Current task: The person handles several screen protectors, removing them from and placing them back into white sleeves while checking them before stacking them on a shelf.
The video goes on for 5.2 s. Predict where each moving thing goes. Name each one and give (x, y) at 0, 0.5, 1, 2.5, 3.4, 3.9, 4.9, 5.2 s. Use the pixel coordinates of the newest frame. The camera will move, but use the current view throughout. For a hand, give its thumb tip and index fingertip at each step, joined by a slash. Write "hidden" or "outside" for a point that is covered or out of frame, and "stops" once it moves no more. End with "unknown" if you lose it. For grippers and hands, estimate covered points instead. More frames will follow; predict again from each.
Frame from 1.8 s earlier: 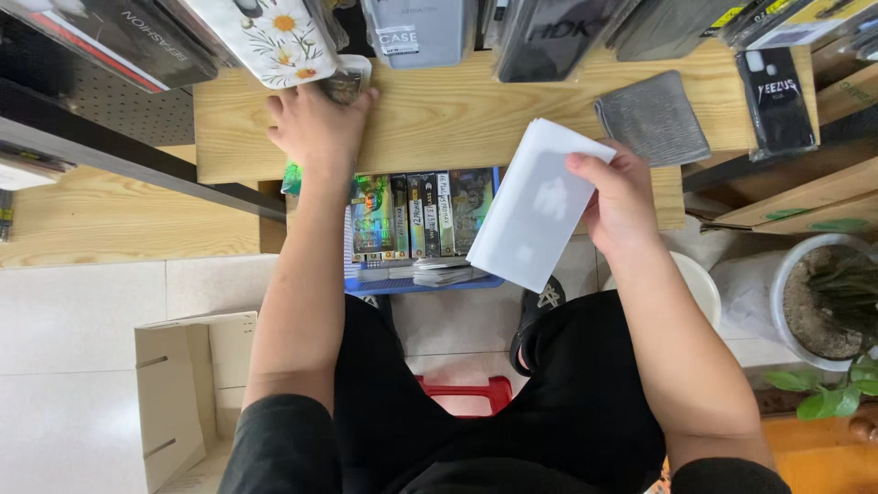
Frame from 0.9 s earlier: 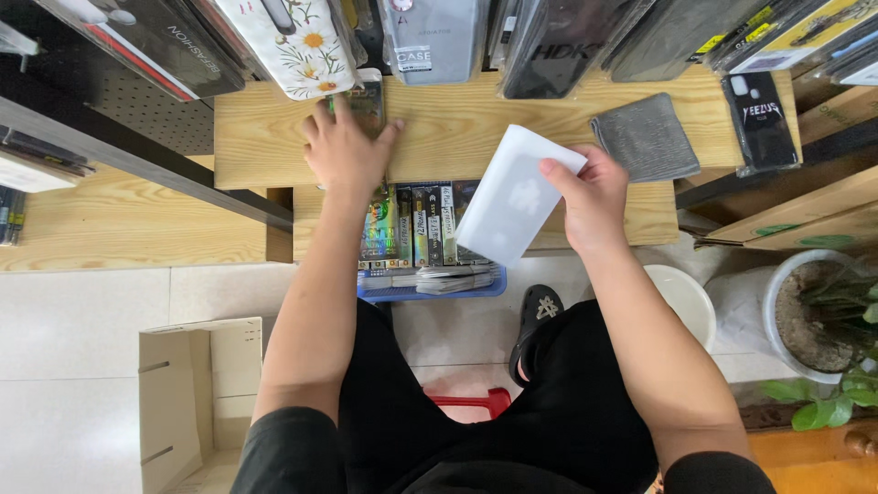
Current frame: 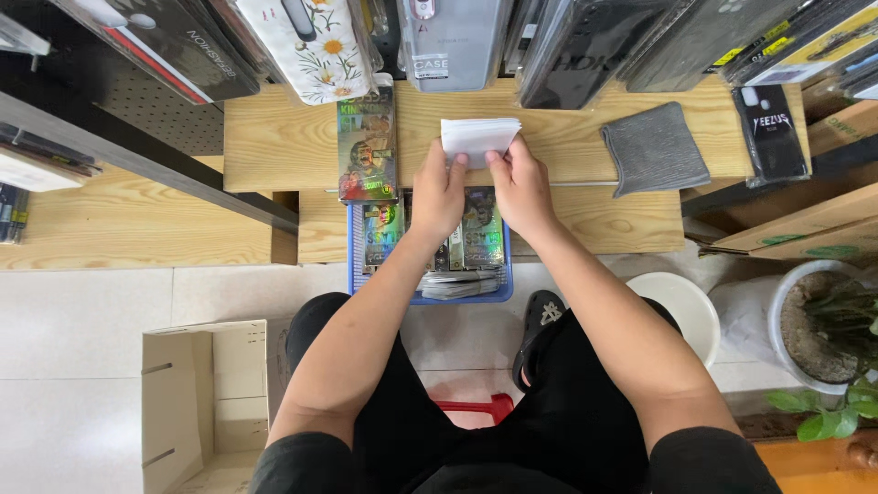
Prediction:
white translucent sleeve: hidden hidden hidden (474, 140) (474, 226) (456, 268) (468, 285) (508, 333)
black screen protector with gorilla logo: hidden hidden hidden hidden hidden hidden (475, 209) (536, 257)
left hand: (459, 155)/(459, 147) (461, 167)/(458, 177) (465, 169)/(456, 149) (474, 181)/(458, 146) (465, 236)/(456, 196) (437, 238)/(509, 250) (445, 241)/(518, 271) (492, 277)/(564, 339)
right hand: (491, 152)/(495, 139) (498, 176)/(495, 171) (498, 149)/(502, 145) (492, 152)/(509, 139) (476, 255)/(477, 262) (500, 371)/(476, 350) (561, 241)/(517, 200) (593, 258)/(517, 215)

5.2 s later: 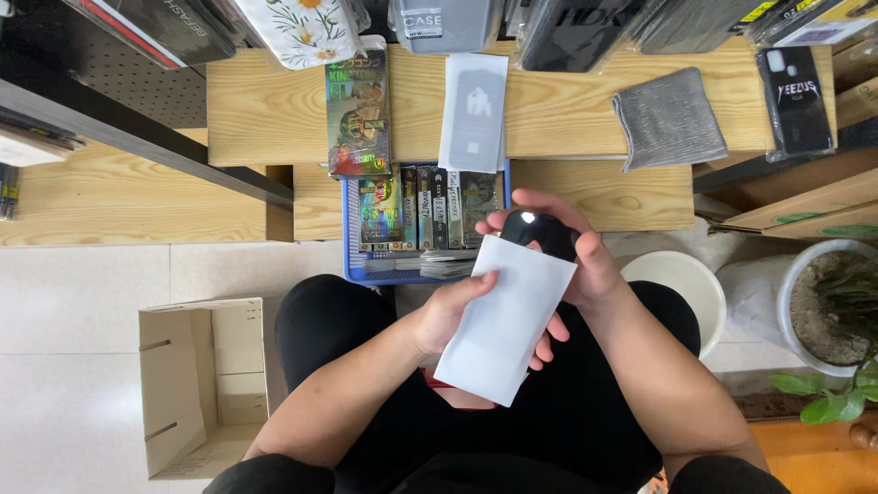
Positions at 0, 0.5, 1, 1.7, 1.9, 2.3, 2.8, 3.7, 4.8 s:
white translucent sleeve: (503, 321) (508, 334) (442, 271) (442, 269) (439, 268) (447, 271) (453, 275) (436, 264) (443, 267)
black screen protector with gorilla logo: (535, 240) (543, 252) (449, 256) (452, 255) (448, 253) (458, 261) (467, 265) (450, 252) (459, 258)
left hand: (487, 261)/(563, 327) (488, 259)/(572, 297) (407, 217)/(495, 239) (409, 219)/(500, 236) (402, 216)/(495, 228) (417, 225)/(499, 230) (426, 227)/(512, 238) (421, 213)/(471, 209) (424, 212)/(488, 213)
right hand: (596, 241)/(516, 194) (622, 186)/(554, 165) (608, 169)/(535, 145) (541, 189)/(549, 234) (589, 175)/(521, 158) (600, 168)/(531, 135) (520, 193)/(518, 191) (465, 314)/(444, 238) (468, 307)/(451, 225)

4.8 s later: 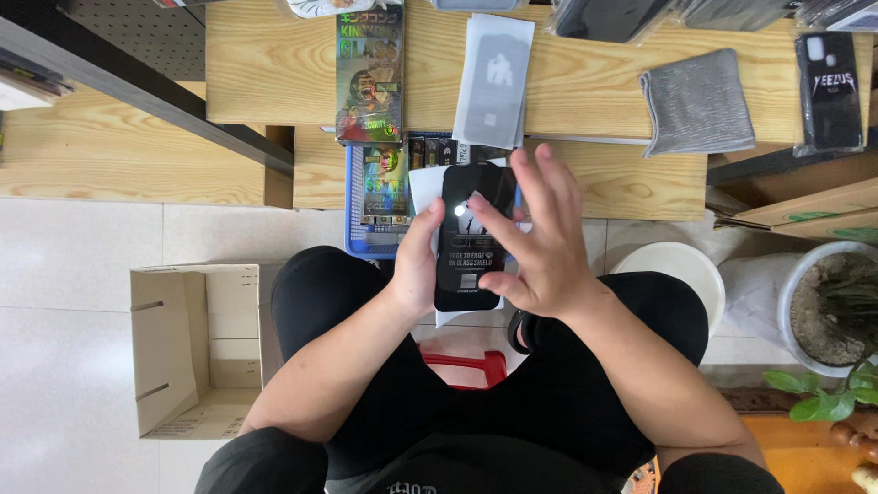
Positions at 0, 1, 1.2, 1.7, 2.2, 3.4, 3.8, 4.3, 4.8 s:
white translucent sleeve: (456, 246) (463, 258) (478, 261) (438, 237) (472, 261) (464, 259) (471, 259) (437, 228) (401, 212)
black screen protector with gorilla logo: (473, 237) (481, 254) (486, 259) (458, 219) (491, 254) (484, 250) (489, 251) (452, 213) (410, 185)
left hand: (440, 186)/(507, 191) (453, 195)/(516, 216) (471, 214)/(522, 219) (407, 169)/(488, 180) (471, 209)/(522, 230) (444, 200)/(517, 220) (452, 200)/(519, 219) (410, 162)/(478, 162) (358, 156)/(427, 141)
right hand: (482, 289)/(469, 202) (495, 305)/(460, 239) (523, 274)/(496, 199) (451, 364)/(417, 307) (483, 310)/(453, 248) (527, 264)/(526, 174) (529, 265)/(529, 168) (509, 301)/(485, 212) (485, 333)/(463, 255)

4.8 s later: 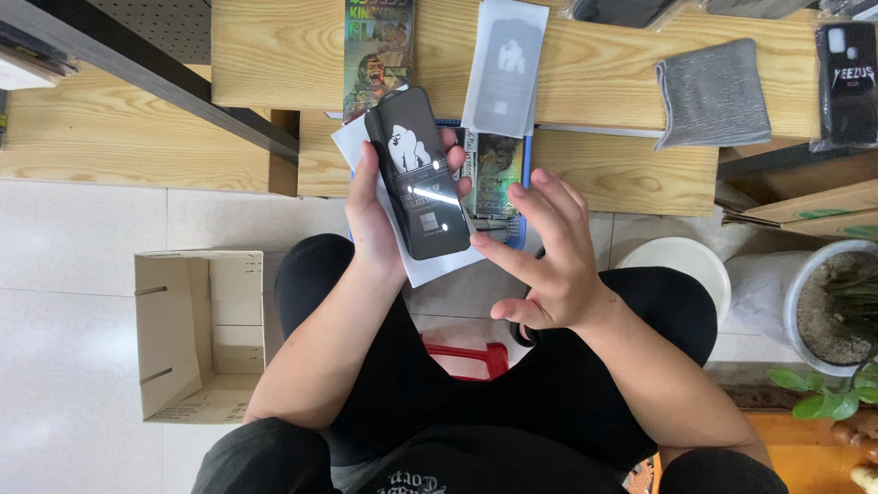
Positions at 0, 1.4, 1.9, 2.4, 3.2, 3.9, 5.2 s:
white translucent sleeve: (409, 200) (411, 199) (426, 202) (441, 220) (491, 232) (457, 219) (502, 280)
black screen protector with gorilla logo: (418, 173) (416, 179) (435, 185) (470, 203) (513, 235) (588, 222) (655, 184)
left hand: (366, 142)/(437, 128) (375, 143)/(443, 119) (389, 145)/(446, 122) (460, 181)/(450, 117) (540, 263)/(523, 161) (450, 187)/(471, 141) (498, 312)/(490, 298)
right hand: (493, 324)/(473, 245) (502, 316)/(483, 237) (480, 345)/(455, 273) (500, 347)/(461, 278) (549, 232)/(550, 157) (658, 171)/(586, 132) (740, 142)/(676, 110)

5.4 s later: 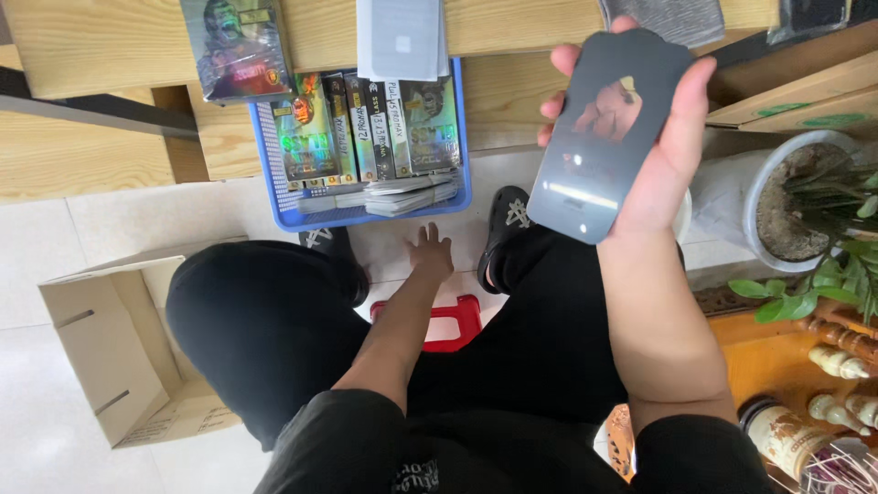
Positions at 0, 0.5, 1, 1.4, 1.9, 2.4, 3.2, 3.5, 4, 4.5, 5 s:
white translucent sleeve: hidden hidden hidden hidden hidden hidden hidden (423, 243) (410, 216) (423, 193) (443, 188)
black screen protector with gorilla logo: (609, 134) (633, 144) (642, 153) (616, 146) (613, 177) (608, 161) (560, 176) (519, 172) (444, 234) (504, 188) (539, 146)
left hand: (443, 263)/(445, 244) (438, 247)/(439, 233) (433, 252)/(435, 232) (429, 251)/(430, 228) (410, 257)/(410, 233) (444, 246)/(445, 236) (462, 245)/(466, 245) (410, 209)/(422, 188) (408, 202)/(391, 149) (416, 182)/(411, 181) (423, 200)/(428, 197)
right hand: (706, 68)/(619, 36) (724, 78)/(633, 57) (739, 90)/(643, 58) (656, 131)/(633, 53) (653, 144)/(622, 80) (637, 119)/(606, 77) (589, 121)/(561, 61) (510, 149)/(548, 62) (426, 234)/(448, 117) (558, 136)/(550, 69) (636, 97)/(623, 72)

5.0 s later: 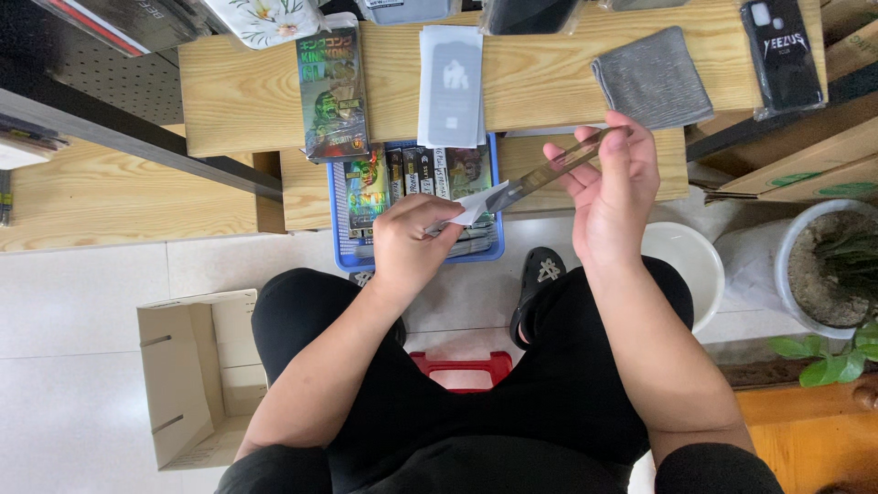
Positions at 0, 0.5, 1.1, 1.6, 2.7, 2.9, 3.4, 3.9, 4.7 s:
white translucent sleeve: (473, 209) (483, 262) (468, 250) (461, 246) (491, 235) (469, 267) (397, 213) (341, 107) (325, 94)
black screen protector with gorilla logo: (549, 172) (516, 178) (472, 232) hidden hidden hidden hidden hidden hidden
left hand: (457, 217)/(461, 211) (493, 225)/(487, 219) (453, 200)/(459, 199) (445, 196)/(451, 196) (481, 233)/(459, 248) (475, 212)/(467, 237) (322, 146)/(353, 165) (331, 118)/(331, 98) (369, 107)/(358, 91)
right hand: (618, 132)/(612, 118) (571, 128)/(543, 102) (500, 213)/(486, 179) (484, 220)/(475, 205) (518, 173)/(515, 204) (476, 205)/(485, 238) (426, 258)/(436, 285) (445, 190)/(447, 210) (460, 128)/(490, 121)

